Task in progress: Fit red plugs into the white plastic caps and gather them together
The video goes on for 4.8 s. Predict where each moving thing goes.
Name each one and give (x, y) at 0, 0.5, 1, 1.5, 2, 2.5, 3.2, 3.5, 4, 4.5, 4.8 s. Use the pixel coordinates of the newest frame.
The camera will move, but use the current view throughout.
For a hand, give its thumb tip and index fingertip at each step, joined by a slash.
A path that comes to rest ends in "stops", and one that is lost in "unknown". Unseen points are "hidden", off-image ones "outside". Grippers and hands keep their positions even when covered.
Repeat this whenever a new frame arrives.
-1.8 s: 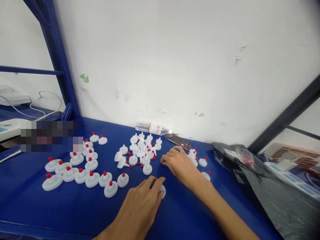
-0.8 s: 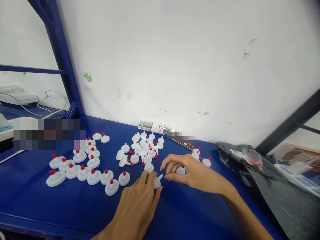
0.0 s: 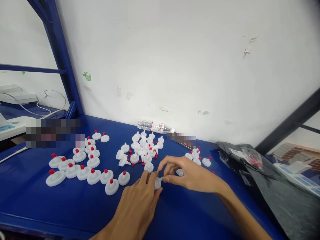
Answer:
white plastic cap: (158, 183) (158, 182) (177, 164) (208, 164) (205, 168) stops
white plastic cap: (149, 167) (149, 167) (149, 167) (149, 167) (149, 167) (149, 167) (154, 173) (157, 178) (155, 180) (169, 155) (193, 159)
left hand: (154, 185)/(157, 179) (155, 186)/(158, 184) (163, 186)/(159, 162) (158, 184)/(162, 167) (158, 186)/(164, 173) (159, 191)/(162, 200) (155, 188)/(162, 179) (154, 189)/(163, 185) (152, 189)/(163, 183) (155, 188)/(164, 180) (155, 186)/(164, 182)
right hand: (164, 179)/(158, 173) (160, 177)/(159, 178) (181, 157)/(180, 163) (204, 161)/(209, 166) (200, 161)/(206, 164) (159, 161)/(155, 156) (159, 161)/(156, 161) (159, 160)/(158, 162) (157, 176)/(154, 179) (171, 152)/(169, 154) (191, 154)/(192, 156)

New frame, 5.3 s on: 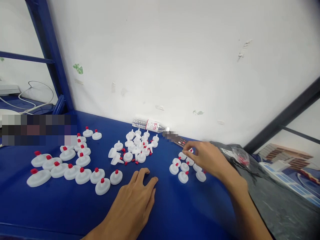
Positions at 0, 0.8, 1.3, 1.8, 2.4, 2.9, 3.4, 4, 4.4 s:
white plastic cap: hidden (157, 148) (157, 188) (156, 189) (151, 183) (151, 183) (151, 186) stops
left hand: (149, 186)/(157, 181) (148, 187)/(157, 164) (150, 191)/(158, 178) (152, 193)/(154, 182) (145, 184)/(146, 188) (146, 185)/(146, 186) (146, 185)/(146, 183) (147, 185)/(146, 183) (147, 185)/(146, 185)
right hand: (184, 152)/(183, 153) (157, 152)/(156, 148) (156, 162)/(151, 161) (152, 156)/(152, 158) (151, 187)/(150, 182) (149, 182)/(150, 177) (146, 183)/(149, 180) (145, 182)/(150, 179) (145, 185)/(150, 181)

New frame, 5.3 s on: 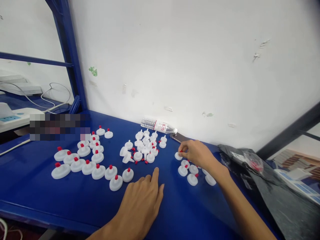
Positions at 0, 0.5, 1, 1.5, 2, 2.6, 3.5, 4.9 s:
left hand: (157, 184)/(157, 169) (156, 185)/(158, 170) (160, 191)/(158, 172) (155, 185)/(159, 172) (155, 184)/(159, 174) (156, 184)/(159, 174) (156, 184)/(160, 174) (157, 188)/(159, 171)
right hand: (179, 154)/(180, 153) (174, 144)/(175, 149) (179, 153)/(180, 154) (184, 149)/(183, 150) (185, 159)/(184, 161) (181, 144)/(178, 144) (175, 150)/(175, 152) (165, 144)/(164, 148)

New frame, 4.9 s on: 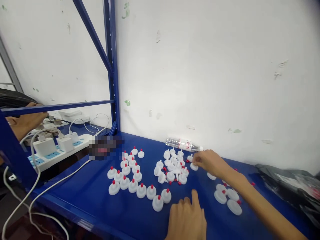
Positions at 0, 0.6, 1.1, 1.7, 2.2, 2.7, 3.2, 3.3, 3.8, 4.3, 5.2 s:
white plastic cap: (194, 166) (203, 208) (201, 207) (202, 204) (201, 203) (204, 207) (208, 210) (209, 210) (249, 223) (260, 220) (260, 220)
white plastic cap: (190, 158) (190, 158) (191, 157) (201, 169) (201, 169) (201, 169) (201, 169) (201, 169) (201, 169) (201, 169) (208, 214)
left hand: (198, 212)/(195, 192) (204, 213)/(199, 203) (198, 211)/(196, 195) (196, 207)/(200, 203) (198, 206)/(201, 199) (200, 211)/(204, 204) (202, 210)/(197, 183) (202, 210)/(197, 183) (205, 215)/(203, 187) (203, 213)/(204, 188) (209, 215)/(209, 211)
right hand: (197, 163)/(196, 167) (202, 171)/(203, 177) (191, 157)/(192, 152) (186, 159)/(186, 154) (195, 157)/(192, 155) (210, 198)/(208, 200) (210, 201)/(203, 201) (210, 203)/(203, 203) (249, 217)/(245, 217) (238, 183)/(235, 182) (201, 180)/(198, 186)

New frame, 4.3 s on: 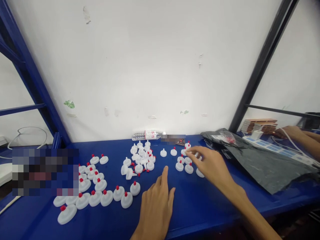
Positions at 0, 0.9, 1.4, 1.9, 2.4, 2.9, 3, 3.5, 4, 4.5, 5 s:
white plastic cap: (163, 153) (173, 187) (173, 188) (173, 185) (171, 186) (219, 181) (215, 175) (207, 169) stops
left hand: (168, 188)/(167, 168) (172, 187)/(172, 184) (172, 189)/(172, 179) (172, 190)/(171, 180) (170, 190)/(167, 173) (174, 192)/(169, 173) (174, 191)/(169, 173) (174, 190)/(170, 175) (172, 189)/(171, 176) (171, 189)/(172, 179) (171, 190)/(172, 179)
right hand: (187, 153)/(186, 153) (161, 163)/(160, 169) (153, 168)/(153, 172) (173, 171)/(169, 170) (172, 183)/(168, 184) (219, 178)/(218, 176) (214, 170)/(214, 170) (203, 196)/(202, 189) (193, 169)/(187, 168) (179, 160)/(178, 163) (166, 154)/(164, 153)

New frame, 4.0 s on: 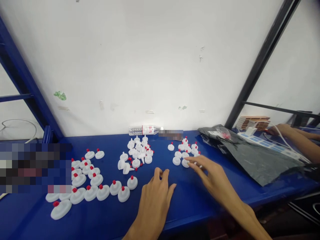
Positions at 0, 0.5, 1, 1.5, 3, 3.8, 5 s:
white plastic cap: hidden hidden hidden (151, 152) (159, 173) (167, 177) (213, 162)
left hand: (169, 183)/(168, 171) (168, 183)/(168, 173) (168, 184)/(169, 173) (168, 185)/(168, 173) (160, 178)/(166, 168) (165, 180)/(160, 157) (175, 186)/(172, 162)
right hand: (190, 163)/(184, 162) (176, 155)/(175, 158) (163, 149)/(161, 148) (150, 148)/(150, 150) (160, 151)/(163, 151) (168, 172)/(165, 173) (213, 157)/(211, 158)

